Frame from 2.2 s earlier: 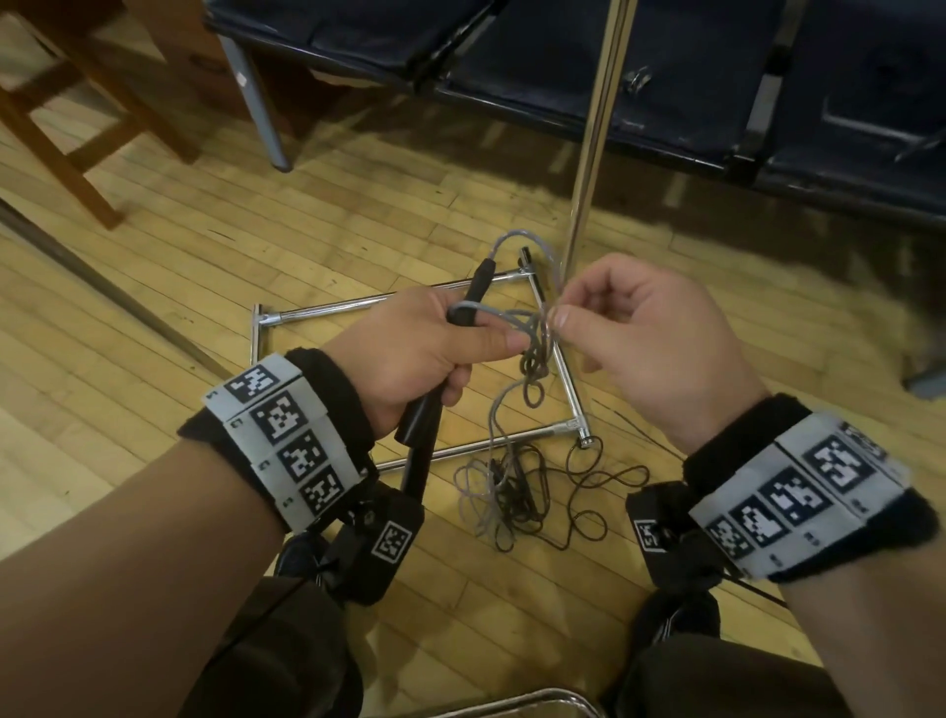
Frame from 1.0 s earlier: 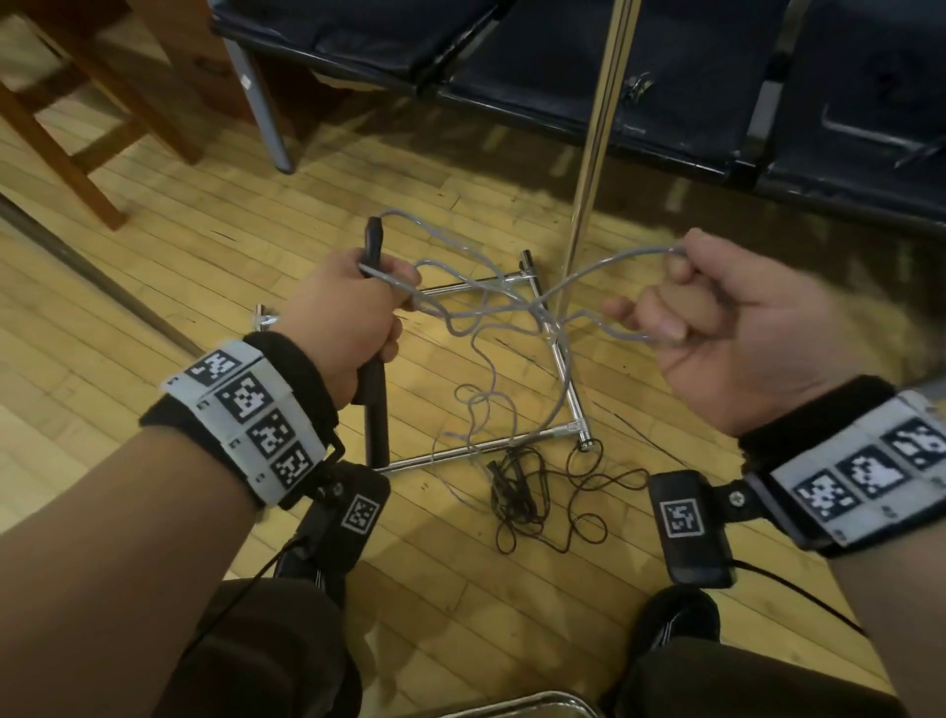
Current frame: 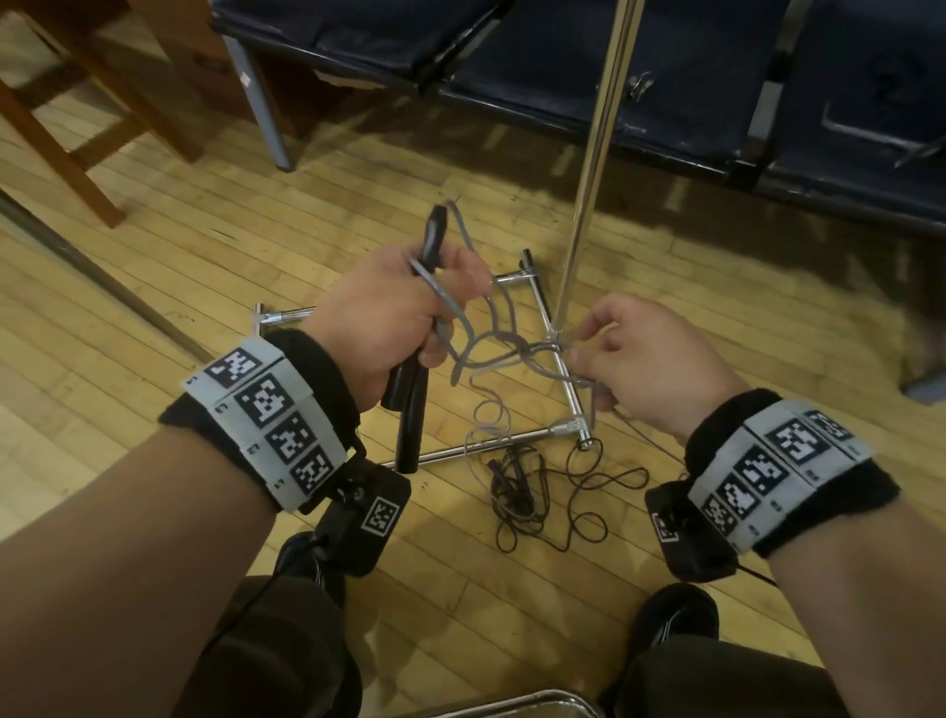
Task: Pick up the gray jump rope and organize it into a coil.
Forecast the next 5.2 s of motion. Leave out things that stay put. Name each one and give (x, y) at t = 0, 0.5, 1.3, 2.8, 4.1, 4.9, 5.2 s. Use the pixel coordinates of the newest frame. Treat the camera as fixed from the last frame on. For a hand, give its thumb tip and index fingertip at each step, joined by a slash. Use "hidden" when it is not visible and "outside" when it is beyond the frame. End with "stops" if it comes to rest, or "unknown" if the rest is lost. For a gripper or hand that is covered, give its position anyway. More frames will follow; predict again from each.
gray jump rope with black handles: (488, 348) (505, 372) (499, 367) (512, 404) (467, 385) (426, 339) (427, 340)
left hand: (480, 283)/(482, 288) (534, 308)/(538, 329) (535, 298)/(526, 251) (554, 380)/(581, 313) (498, 319)/(537, 270) (411, 195)/(437, 143) (378, 181)/(393, 123)
right hand: (565, 348)/(572, 335) (548, 353)/(543, 301) (552, 349)/(535, 370) (531, 333)/(517, 342) (477, 361)/(480, 339) (480, 384)/(445, 307) (474, 409)/(466, 424)

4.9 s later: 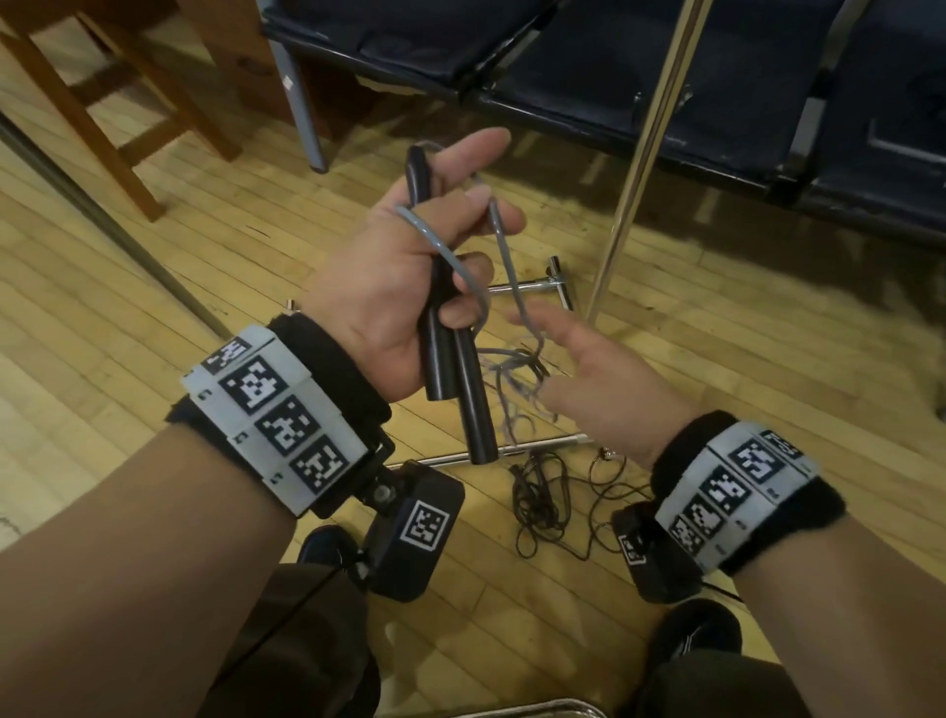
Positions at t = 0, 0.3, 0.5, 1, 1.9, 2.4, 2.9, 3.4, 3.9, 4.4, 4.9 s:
gray jump rope with black handles: (480, 340) (480, 342) (492, 338) (518, 354) (523, 394) (526, 410) (524, 389) (525, 384) (524, 406) (535, 423) (527, 387)
left hand: (479, 200)/(506, 152) (448, 186)/(464, 131) (425, 212)/(437, 180) (495, 283)/(495, 247) (547, 324)/(563, 299) (582, 341)/(564, 355) (527, 317)/(507, 328) (512, 267)/(499, 292) (549, 336)/(563, 317) (572, 364)/(603, 339) (567, 287)/(553, 306)
right hand: (527, 386)/(496, 309) (516, 412)/(508, 426) (551, 384)/(539, 393) (582, 336)/(572, 354) (603, 354)/(592, 345) (584, 350)/(582, 336) (620, 328)/(621, 339) (568, 375)/(590, 373) (570, 350)/(568, 376) (564, 390)/(560, 414) (563, 350)/(559, 368)

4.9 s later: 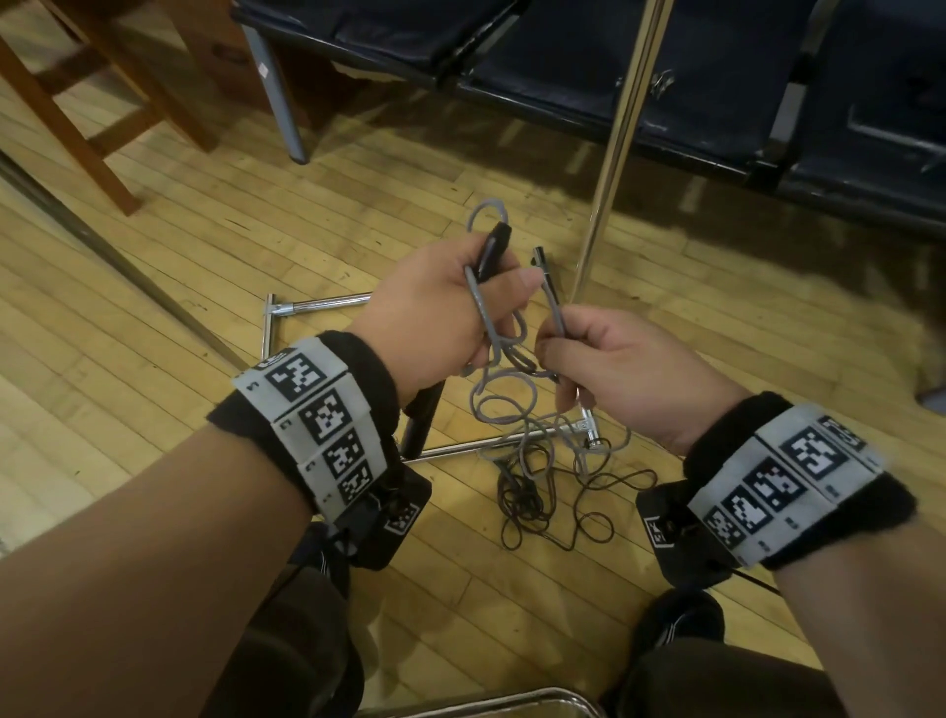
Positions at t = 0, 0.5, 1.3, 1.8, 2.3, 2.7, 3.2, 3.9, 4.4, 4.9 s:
gray jump rope with black handles: (495, 378) (492, 374) (516, 348) (495, 263) outside hidden hidden hidden hidden hidden
left hand: (534, 274)/(520, 294) (491, 289)/(501, 276) (451, 282)/(457, 285) outside (163, 296)/(143, 249) unknown
right hand: (532, 340)/(528, 357) (584, 300)/(568, 324) (672, 269)/(666, 281) (663, 315)/(657, 360) unknown

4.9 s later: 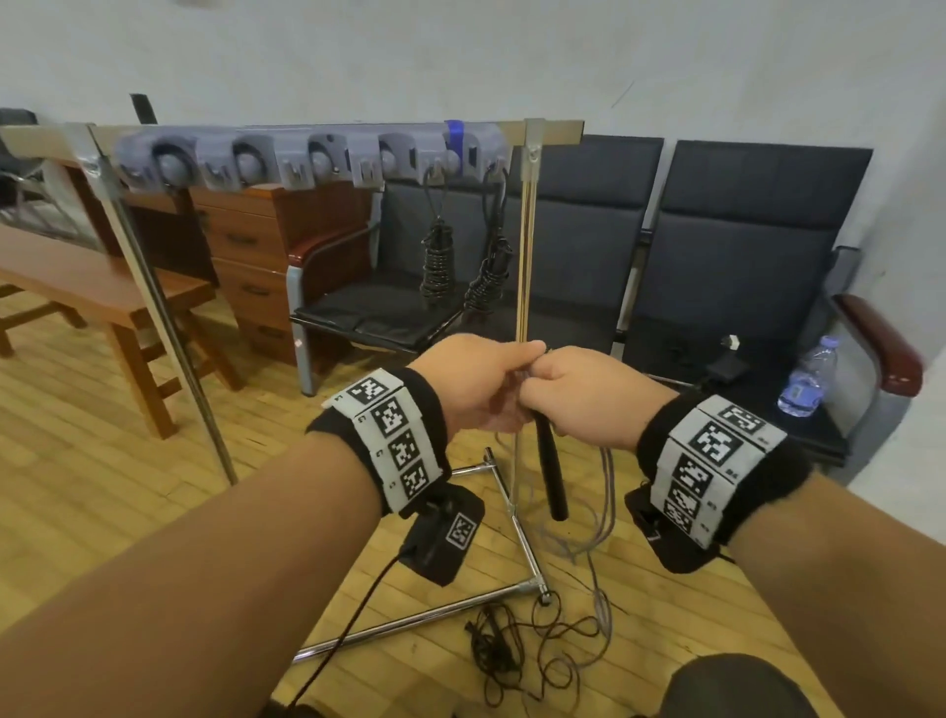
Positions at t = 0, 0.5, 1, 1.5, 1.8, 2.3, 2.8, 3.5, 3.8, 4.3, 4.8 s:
gray jump rope with black handles: (554, 474) (442, 384) (434, 313) (495, 368) (446, 405) (435, 351) (488, 448) (473, 476) (434, 453) (500, 456) (430, 484)
left hand: (537, 344)/(541, 380) (474, 238)/(490, 263) (346, 177)/(376, 182) (469, 323)/(468, 356) (331, 317)/(344, 328) (371, 298)/(373, 327) (499, 387)/(511, 382) (468, 382)/(484, 365) (372, 310)/(379, 335) (512, 395)/(503, 431) (400, 355)/(394, 335)
right hand: (519, 387)/(529, 419) (558, 460)/(552, 448) (527, 426)/(536, 461) (515, 374)/(531, 409) (585, 407)/(601, 438) (546, 402)/(567, 433) (510, 395)/(512, 420) (511, 388)/(521, 419) (529, 396)/(545, 428) (510, 385)/(517, 414) (557, 417)/(570, 448)

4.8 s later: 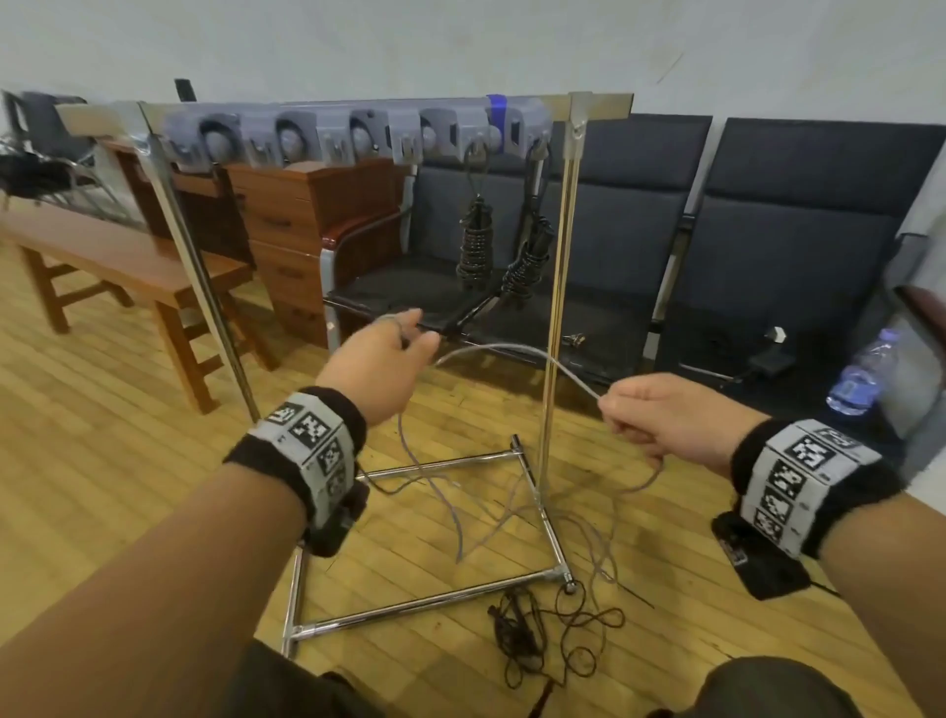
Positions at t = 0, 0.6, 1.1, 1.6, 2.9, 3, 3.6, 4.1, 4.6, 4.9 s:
gray jump rope with black handles: (466, 466) (465, 499) (515, 503) (470, 415) (479, 483) (482, 484) (512, 430) (536, 387) (524, 457) (528, 460)
left hand: (438, 335)/(431, 316) (380, 315)/(380, 302) (442, 298)/(443, 326) (405, 256)/(407, 282) (554, 440)/(525, 446) (559, 449)/(534, 449) (529, 318)/(514, 339) (506, 329)/(492, 347) (518, 496)/(509, 451) (509, 493)/(521, 455)
right hand: (598, 403)/(611, 436) (606, 417)/(620, 453) (590, 412)/(608, 446) (593, 432)/(607, 456) (583, 414)/(545, 369) (562, 461)/(499, 388) (527, 375)/(516, 409) (550, 367)/(540, 398) (522, 425)/(542, 456) (541, 446)/(539, 458)

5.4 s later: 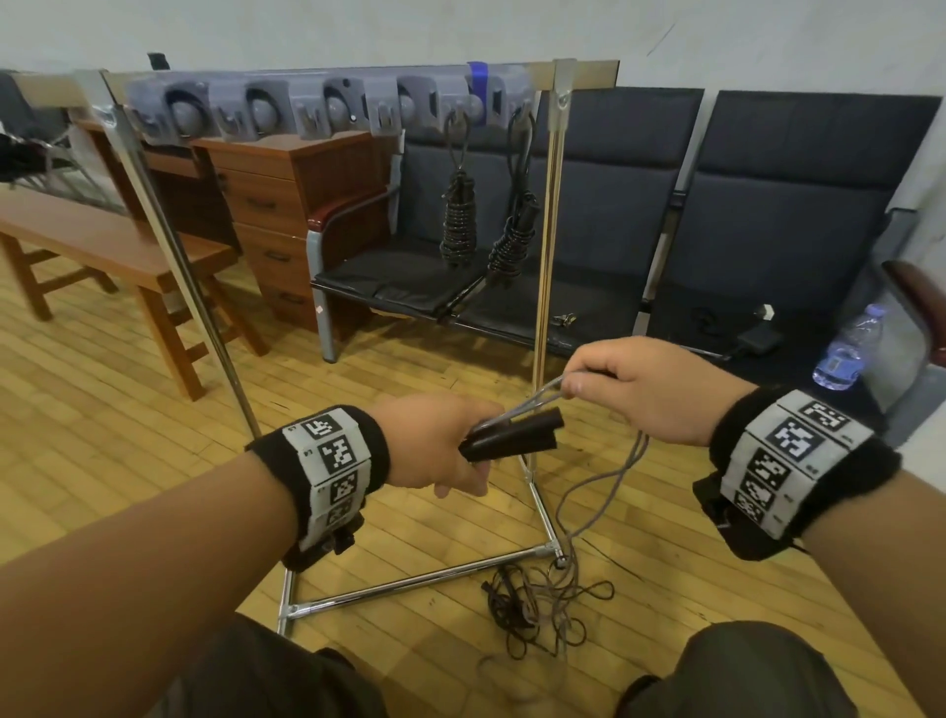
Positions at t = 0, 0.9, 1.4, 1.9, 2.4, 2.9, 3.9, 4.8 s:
gray jump rope with black handles: (517, 434) (529, 443) (497, 395) (542, 385) (558, 467) (501, 385) (541, 460) (513, 421)
left hand: (487, 484)/(501, 457) (535, 487)/(513, 456) (460, 413)/(460, 391) (532, 412)/(523, 401) (508, 459)/(526, 444) (466, 405)/(475, 386) (509, 453)/(517, 443) (536, 420)/(535, 445)
right hand: (567, 376)/(563, 395) (532, 370)/(538, 428) (534, 421)/(540, 447) (552, 380)/(539, 409) (537, 413)/(555, 424) (514, 470)/(524, 497) (519, 446)/(546, 445) (506, 442)/(524, 481)

